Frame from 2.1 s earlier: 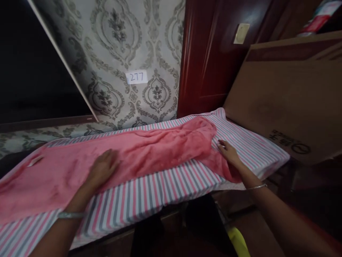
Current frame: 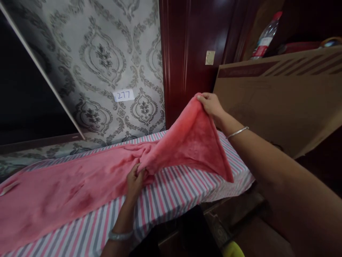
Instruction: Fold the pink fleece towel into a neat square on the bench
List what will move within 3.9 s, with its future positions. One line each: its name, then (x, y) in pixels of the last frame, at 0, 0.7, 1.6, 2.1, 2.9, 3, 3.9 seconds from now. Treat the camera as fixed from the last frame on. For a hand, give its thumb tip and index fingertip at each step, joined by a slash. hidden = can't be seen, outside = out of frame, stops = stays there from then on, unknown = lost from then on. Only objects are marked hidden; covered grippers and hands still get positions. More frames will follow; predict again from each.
pink fleece towel: (110, 170) (109, 175) (124, 169) (123, 169) (120, 171) (119, 173) (114, 173)
left hand: (145, 167)/(145, 165) (149, 175)/(137, 155) (165, 223)/(168, 212) (160, 223)/(163, 215) (156, 222)/(160, 210) (153, 222)/(159, 210) (149, 203)/(149, 201)
right hand: (195, 97)/(197, 102) (172, 127)/(164, 122) (211, 170)/(204, 161) (203, 163)/(195, 160) (198, 164)/(189, 158) (198, 163)/(188, 159) (209, 140)/(204, 138)

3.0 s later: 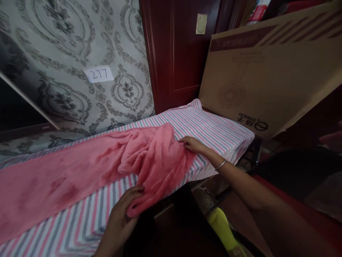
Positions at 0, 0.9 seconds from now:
pink fleece towel: (100, 164) (90, 165)
left hand: (139, 207)/(144, 195) (131, 191)/(132, 189)
right hand: (186, 147)/(177, 143) (196, 123)/(192, 121)

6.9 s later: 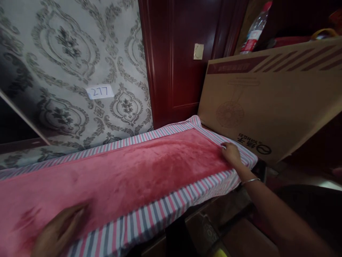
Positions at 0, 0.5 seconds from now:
pink fleece towel: (110, 183) (119, 186)
left hand: (81, 214)/(87, 208) (128, 152)/(128, 149)
right hand: (222, 147)/(221, 145) (197, 131)/(198, 132)

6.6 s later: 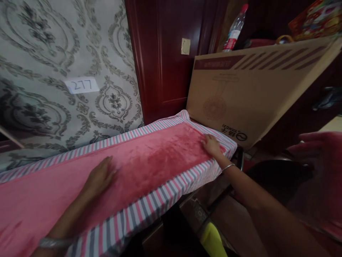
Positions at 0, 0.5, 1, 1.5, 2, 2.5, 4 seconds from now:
pink fleece towel: (100, 182) (111, 176) stops
left hand: (114, 171)/(112, 158) (134, 171)/(135, 161) (134, 171)/(134, 160) (133, 171)/(134, 161) (137, 146)/(134, 141) stops
right hand: (203, 140)/(204, 135) (198, 145)/(201, 139) (183, 142)/(183, 137) (185, 132)/(186, 129) (186, 132)/(186, 129) (184, 131)/(184, 129) (191, 143)/(190, 137)

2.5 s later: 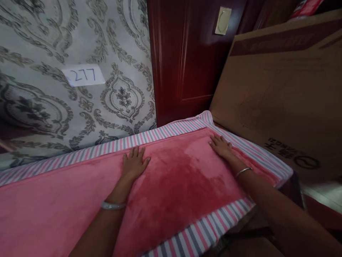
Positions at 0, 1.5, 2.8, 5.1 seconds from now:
left hand: (148, 157)/(143, 148) (148, 154)/(143, 146) (147, 156)/(143, 147) (10, 225)/(10, 212)
right hand: (208, 140)/(208, 136) (219, 159)/(217, 149) (214, 139)/(214, 135) (136, 179)/(138, 166)

